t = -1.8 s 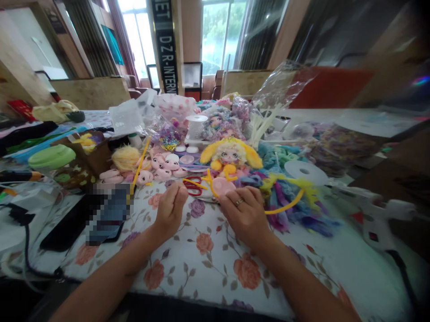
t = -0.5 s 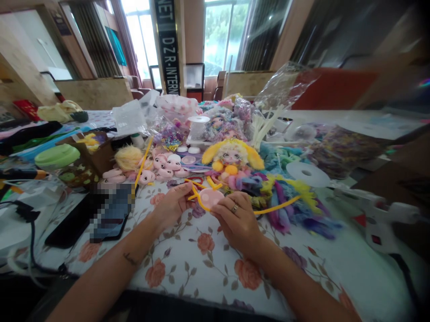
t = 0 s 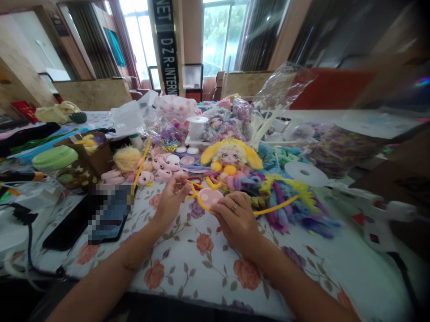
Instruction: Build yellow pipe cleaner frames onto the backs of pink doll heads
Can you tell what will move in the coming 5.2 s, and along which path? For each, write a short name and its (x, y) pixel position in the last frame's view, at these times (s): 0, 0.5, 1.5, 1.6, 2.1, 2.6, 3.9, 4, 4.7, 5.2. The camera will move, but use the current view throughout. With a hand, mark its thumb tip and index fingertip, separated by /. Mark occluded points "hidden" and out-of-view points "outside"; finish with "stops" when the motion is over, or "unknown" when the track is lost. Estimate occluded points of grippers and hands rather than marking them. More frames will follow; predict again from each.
pink doll head with yellow pipe cleaner frame: (210, 197) (210, 199) (201, 189) (198, 186) (195, 185) (198, 184) (202, 188) stops
white hot glue gun: (382, 219) (382, 219) (382, 219) (382, 219) (382, 219) (382, 219) (283, 244) (266, 244) (250, 247) (247, 246)
left hand: (191, 185)/(191, 183) (203, 206)/(215, 208) (199, 200)/(206, 199) (197, 199)/(204, 196) (193, 199)/(202, 196) (194, 196)/(199, 193) (198, 201)/(202, 199) (196, 201)/(201, 199) (192, 205)/(201, 202) (194, 207)/(202, 204)
right hand: (215, 208)/(212, 213) (213, 207)/(213, 212) (219, 200)/(216, 189) (219, 199)/(219, 187) (213, 213)/(208, 213) (243, 199)/(240, 192) (256, 251)/(248, 253) (239, 254)/(233, 257) (229, 249)/(223, 258) (228, 249)/(224, 264)

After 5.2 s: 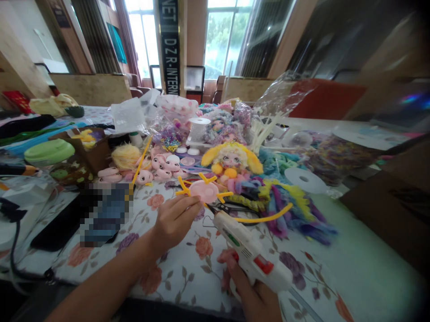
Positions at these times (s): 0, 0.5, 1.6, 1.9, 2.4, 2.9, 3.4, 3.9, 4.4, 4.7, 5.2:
pink doll head with yellow pipe cleaner frame: (204, 191) (204, 191) (203, 191) (203, 191) (204, 191) (205, 193) (206, 193) (206, 191) (198, 185) stops
white hot glue gun: (250, 251) (249, 251) (253, 251) (256, 251) (259, 250) (261, 251) (262, 250) (268, 251) (429, 255) (374, 216) (377, 227)
left hand: (196, 209)/(205, 206) (195, 209)/(204, 206) (194, 207)/(203, 205) (194, 207)/(203, 205) (195, 208)/(204, 206) (196, 210)/(205, 207) (198, 211)/(206, 208) (197, 207)/(205, 206) (195, 198)/(199, 196) stops
right hand: (230, 254)/(224, 269) (230, 255)/(225, 268) (231, 252)/(231, 283) (231, 253)/(231, 283) (236, 252)/(231, 282) (237, 250)/(232, 278) (238, 249)/(230, 270) (240, 253)/(231, 267) (371, 238)/(366, 250) (351, 214)/(359, 239) (291, 225)/(291, 221)

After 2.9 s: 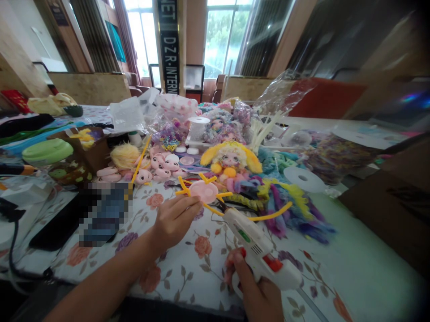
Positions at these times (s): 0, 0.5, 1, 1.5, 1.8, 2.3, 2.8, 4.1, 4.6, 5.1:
pink doll head with yellow pipe cleaner frame: (204, 192) (205, 192) (205, 191) (197, 184) (199, 185) (198, 185) (192, 178) (190, 176) (194, 179) (196, 181)
white hot glue gun: (259, 250) (261, 249) (266, 250) (422, 252) (368, 215) (371, 224) stops
left hand: (195, 209)/(204, 207) (197, 210)/(205, 207) (196, 207)/(204, 205) (194, 197)/(198, 196) (195, 198)/(198, 196) (195, 195)/(197, 194) (190, 189)/(193, 185) (187, 188)/(192, 185) (190, 191)/(195, 188) (192, 194)/(198, 191)
right hand: (236, 249)/(230, 277) (236, 248)/(229, 269) (239, 252)/(230, 266) (369, 236)/(364, 249) (350, 213)/(357, 238) (289, 224)/(290, 220) (206, 202)/(203, 201) (206, 202)/(204, 199) (209, 204)/(205, 205) (213, 198)/(215, 200)

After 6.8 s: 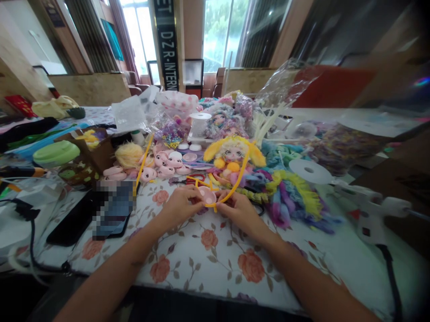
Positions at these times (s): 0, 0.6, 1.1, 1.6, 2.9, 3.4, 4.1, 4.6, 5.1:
left hand: (204, 202)/(206, 204) (206, 207)/(210, 207) (207, 207)/(210, 207) (208, 210)/(214, 210) (207, 197)/(210, 200) (208, 198)/(212, 199) (209, 197)/(211, 195) (210, 198)/(212, 196) (216, 207)/(215, 199)
right hand: (216, 204)/(218, 206) (216, 205)/(212, 201) (216, 203)/(215, 200) (216, 206)/(216, 205) (220, 195)/(236, 195) (226, 199)/(217, 199) (221, 204)/(220, 199) stops

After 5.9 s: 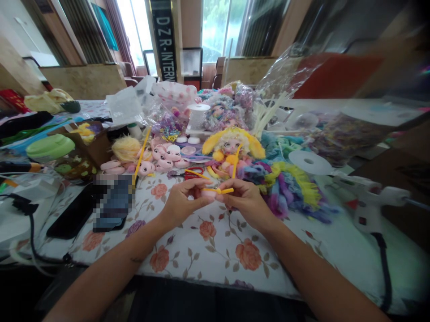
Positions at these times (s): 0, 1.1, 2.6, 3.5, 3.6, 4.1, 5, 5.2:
pink doll head with yellow pipe cleaner frame: (210, 193) (210, 193) (211, 189) (210, 190) (210, 190) (212, 188) (211, 181) (212, 180)
left hand: (213, 199)/(212, 185) (208, 190)/(208, 183) (206, 190)/(206, 184) (202, 184)/(206, 185) (203, 185)/(206, 185) (206, 189)/(206, 187) stops
right hand: (216, 196)/(219, 191) (216, 192)/(214, 185) (216, 191)/(217, 189) (218, 188)/(217, 186) (218, 189)/(217, 187) (217, 190)/(216, 187) (223, 187)/(217, 183) (225, 188)/(219, 187)

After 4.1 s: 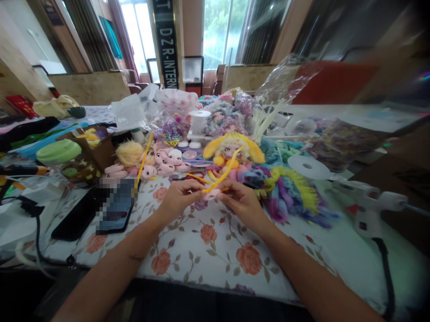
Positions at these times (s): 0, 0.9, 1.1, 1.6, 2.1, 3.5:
pink doll head with yellow pipe cleaner frame: (212, 192) (212, 185) (213, 184) (215, 184) (214, 186) (208, 179)
left hand: (206, 192)/(207, 191) (206, 195)/(214, 191) (206, 194)/(214, 190) (207, 193)/(211, 190) (206, 188)/(202, 194) (205, 187)/(210, 178)

